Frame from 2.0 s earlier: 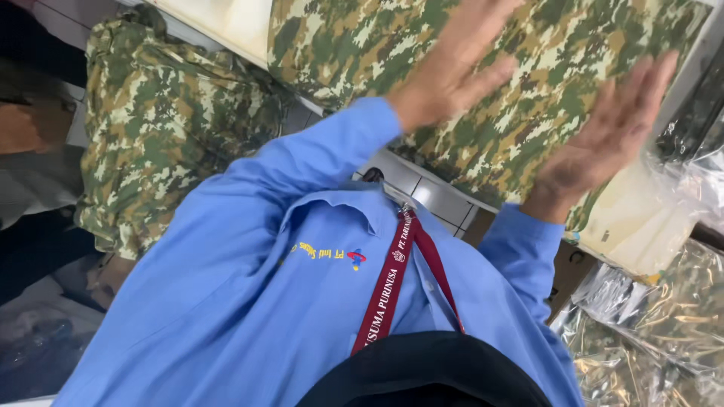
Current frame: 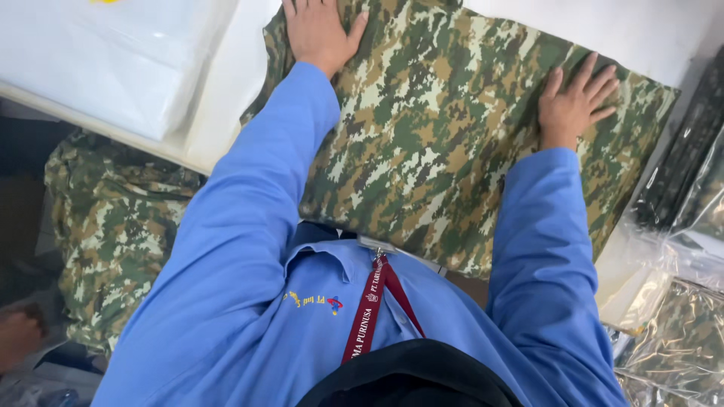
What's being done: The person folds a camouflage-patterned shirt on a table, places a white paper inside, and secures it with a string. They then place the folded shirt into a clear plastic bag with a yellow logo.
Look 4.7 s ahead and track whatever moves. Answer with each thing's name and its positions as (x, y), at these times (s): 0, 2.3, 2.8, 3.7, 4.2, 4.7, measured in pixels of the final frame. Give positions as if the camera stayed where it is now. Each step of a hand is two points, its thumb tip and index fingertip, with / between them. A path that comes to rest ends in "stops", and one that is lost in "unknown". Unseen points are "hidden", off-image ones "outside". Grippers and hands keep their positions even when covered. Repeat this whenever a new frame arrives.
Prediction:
white paper insert: hidden hidden hidden (435, 214) (437, 230) (445, 219)
left hand: (366, 19)/outside (363, 191)/(348, 154) (364, 197)/(351, 157) (406, 237)/(409, 158) (431, 259)/(426, 169) (410, 245)/(388, 157)

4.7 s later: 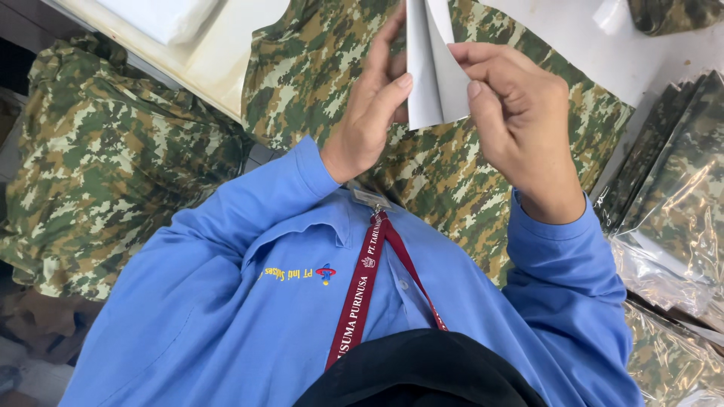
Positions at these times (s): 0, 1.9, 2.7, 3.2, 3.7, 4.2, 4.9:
white paper insert: (443, 59) (475, 221) (462, 212) (488, 203) (474, 196) stops
right hand: (479, 85)/(459, 96) (568, 277)/(578, 272) (530, 271)/(545, 263) (545, 273)/(565, 270) (532, 247)/(546, 245) (529, 247)/(545, 242) (534, 241)/(549, 237)

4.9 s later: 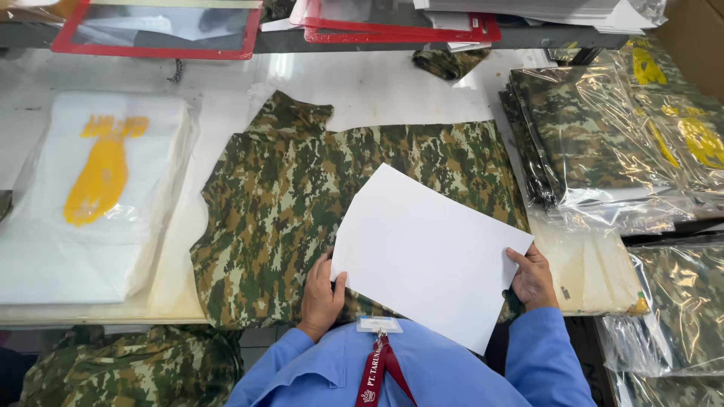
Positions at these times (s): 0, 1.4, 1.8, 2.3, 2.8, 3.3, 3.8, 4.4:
white paper insert: (428, 256) (429, 258) (430, 249) (395, 220) (378, 218) (394, 236) (399, 215) (317, 224)
left hand: (344, 280)/(340, 272) (344, 284)/(340, 275) (342, 284)/(338, 267) (303, 284)/(301, 279) (241, 301)/(214, 295) (255, 207)/(235, 183) (152, 227)/(138, 207) (167, 313)/(161, 297)
right hand: (507, 257)/(515, 247) (509, 262)/(518, 251) (513, 260)/(518, 248) (478, 251)/(473, 223) (440, 235)/(443, 221) (447, 240)/(454, 240) (439, 237)/(440, 218) (364, 232)/(362, 224)

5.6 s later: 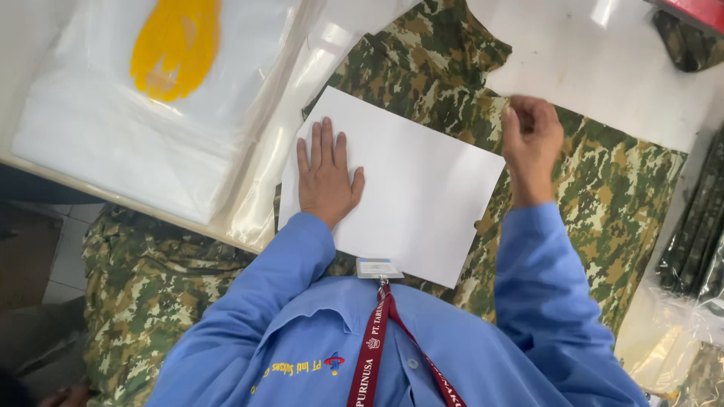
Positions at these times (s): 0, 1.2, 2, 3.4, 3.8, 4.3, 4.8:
camouflage shirt: (486, 187) (470, 214) (454, 224) (466, 233) (464, 229) (462, 228) (462, 236)
left hand: (362, 174)/(342, 142) (355, 179)/(364, 186) (345, 190)/(364, 187) (358, 197)/(347, 188) (287, 273)/(224, 263) (319, 319)/(300, 309) (293, 294)/(304, 292)
right hand: (509, 116)/(519, 106) (463, 210)/(454, 185) (652, 302)/(656, 289) (413, 275)/(405, 267) (595, 376)/(610, 387) (590, 379)/(572, 382) (632, 379)/(636, 388)

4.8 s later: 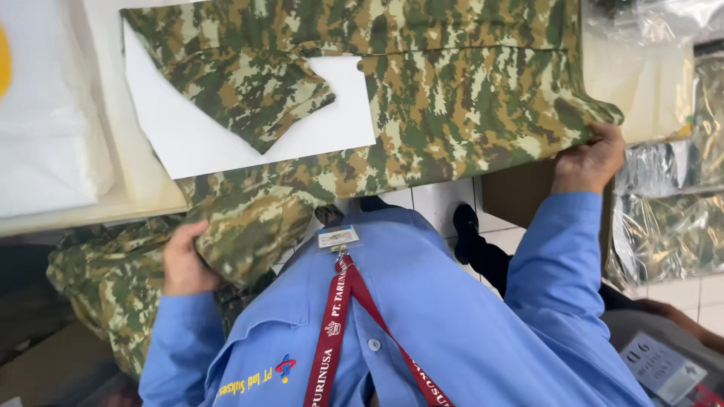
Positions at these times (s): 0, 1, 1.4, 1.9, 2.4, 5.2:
camouflage shirt: (379, 102) (376, 49) (375, 44) (377, 54) (356, 52) (320, 51)
left hand: (205, 226)/(221, 221) (322, 92)/(304, 17) (324, 64)/(312, 41) (296, 40)/(299, 43) (266, 25)/(273, 32) (291, 73)/(267, 15)
right hand: (592, 131)/(599, 138) (575, 29)/(580, 21) (475, 41)/(473, 44) (354, 50)/(346, 44) (345, 53)/(341, 40) outside

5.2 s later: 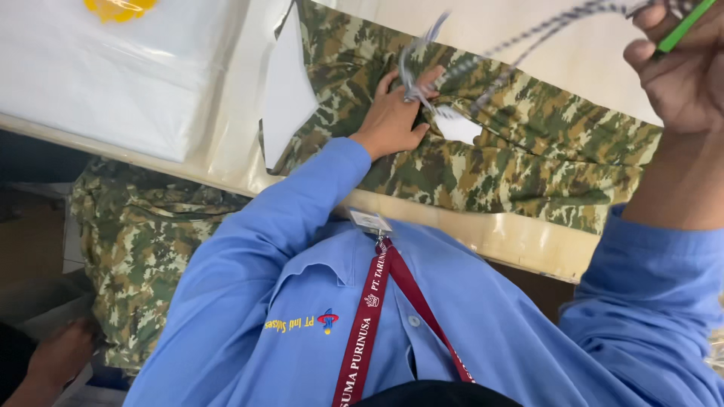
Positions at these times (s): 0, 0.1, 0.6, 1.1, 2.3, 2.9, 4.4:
camouflage shirt: (464, 130) (464, 130) (486, 137) (491, 137) (487, 137) (487, 130) (537, 145)
green thread snips with striped cord: (682, 25) (710, 64) (507, 123) (475, 100) (473, 95) (472, 94) (509, 50)
left hand: (429, 128)/(443, 77) (433, 125)/(449, 78) (446, 101)/(447, 102) (440, 90)/(441, 91) (439, 93)/(445, 95) (445, 91)/(448, 94) (453, 118)/(456, 122)
right hand: (680, 59)/(677, 28) (705, 82)/(702, 48) (501, 127)/(501, 112) (466, 107)/(476, 103) (454, 110)/(471, 121) (454, 102)/(470, 118) (499, 39)/(492, 72)

